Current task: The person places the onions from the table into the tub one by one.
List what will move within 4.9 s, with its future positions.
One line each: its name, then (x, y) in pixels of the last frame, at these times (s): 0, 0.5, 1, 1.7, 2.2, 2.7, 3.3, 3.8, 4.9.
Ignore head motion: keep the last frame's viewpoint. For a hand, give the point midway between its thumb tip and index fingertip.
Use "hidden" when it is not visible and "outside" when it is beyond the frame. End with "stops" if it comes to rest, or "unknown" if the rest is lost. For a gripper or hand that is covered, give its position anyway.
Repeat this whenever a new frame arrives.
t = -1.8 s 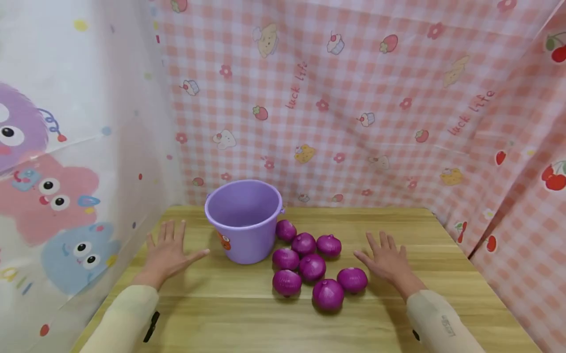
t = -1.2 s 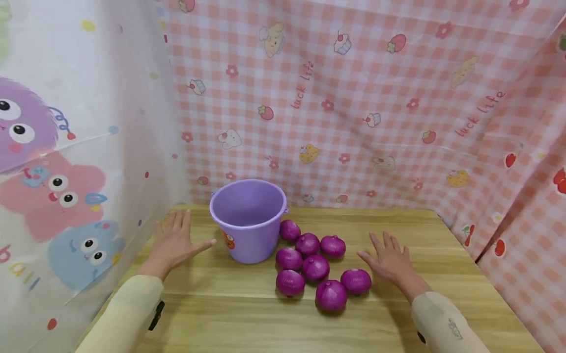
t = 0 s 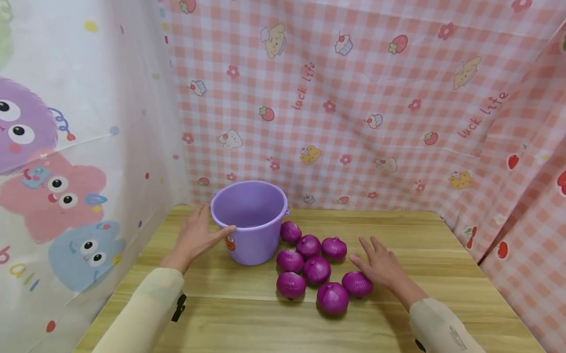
purple onion: (357, 284) (357, 284) (357, 284) (357, 285) (357, 283) (358, 272) (339, 247) (326, 234) (295, 199)
right hand: (351, 243) (351, 248) (354, 259) (357, 273) (356, 273) (357, 263) (340, 240) (327, 227) (295, 195)

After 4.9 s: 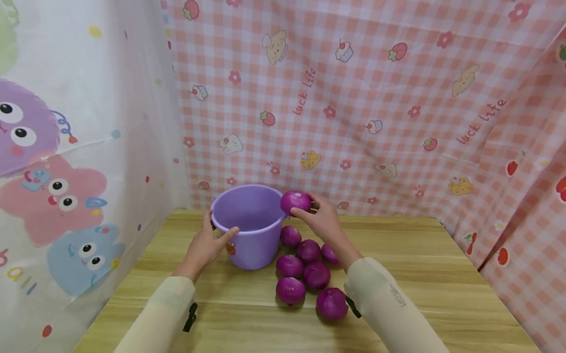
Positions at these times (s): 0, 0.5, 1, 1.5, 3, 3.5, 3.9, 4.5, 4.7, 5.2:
purple onion: (295, 203) (280, 201) (265, 201) (254, 203) hidden hidden hidden hidden hidden hidden
right hand: (296, 199) (282, 197) (268, 196) (258, 198) (262, 197) (263, 197) (274, 198) (306, 208) (320, 212) (338, 229)

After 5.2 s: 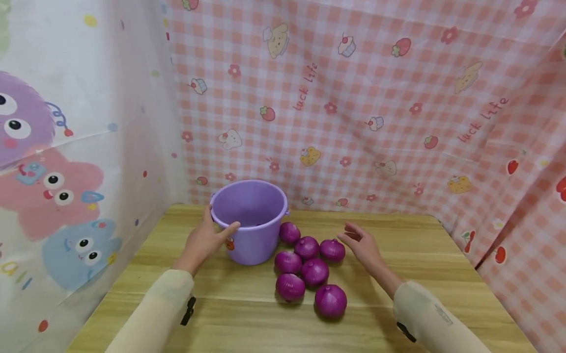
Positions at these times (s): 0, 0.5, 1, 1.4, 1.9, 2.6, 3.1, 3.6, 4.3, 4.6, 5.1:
purple onion: (332, 250) (332, 250) (332, 250) (331, 251) (332, 250) (332, 248) (333, 238) (329, 229) (317, 217) (311, 211) (301, 202)
right hand: (338, 226) (341, 236) (338, 240) (334, 241) (332, 243) (333, 242) (333, 231) (328, 222) (316, 212) (310, 207) (300, 197)

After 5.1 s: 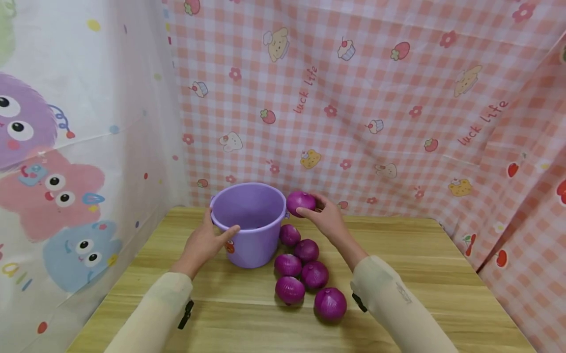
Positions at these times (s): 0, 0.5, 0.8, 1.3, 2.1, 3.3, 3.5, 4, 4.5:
purple onion: (301, 204) (282, 201) (269, 200) (261, 205) (255, 225) stops
left hand: (225, 212) (224, 212) (225, 213) (224, 213) (225, 212) (232, 222) stops
right hand: (300, 200) (282, 197) (271, 196) (264, 199) (267, 200) (270, 201) (277, 203) (307, 224) (317, 247)

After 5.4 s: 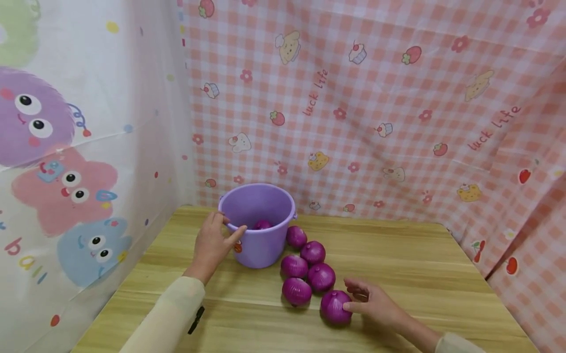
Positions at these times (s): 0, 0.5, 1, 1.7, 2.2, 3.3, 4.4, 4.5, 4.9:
purple onion: (336, 307) (335, 307) (335, 306) (339, 299) (340, 281) (331, 245) (288, 204) (283, 202) (273, 198)
right hand: (340, 286) (339, 292) (336, 294) (339, 287) (341, 271) (331, 240) (291, 199) (286, 197) (276, 193)

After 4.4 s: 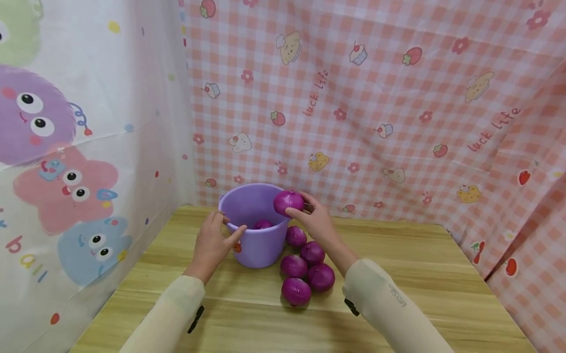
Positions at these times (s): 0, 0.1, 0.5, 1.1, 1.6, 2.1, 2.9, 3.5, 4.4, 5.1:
purple onion: (288, 204) (283, 202) (273, 198) (270, 200) (266, 201) (266, 224) hidden hidden hidden hidden
right hand: (291, 199) (286, 197) (276, 193) (272, 195) (268, 196) (270, 196) (276, 197) (300, 203) (320, 247) (319, 265)

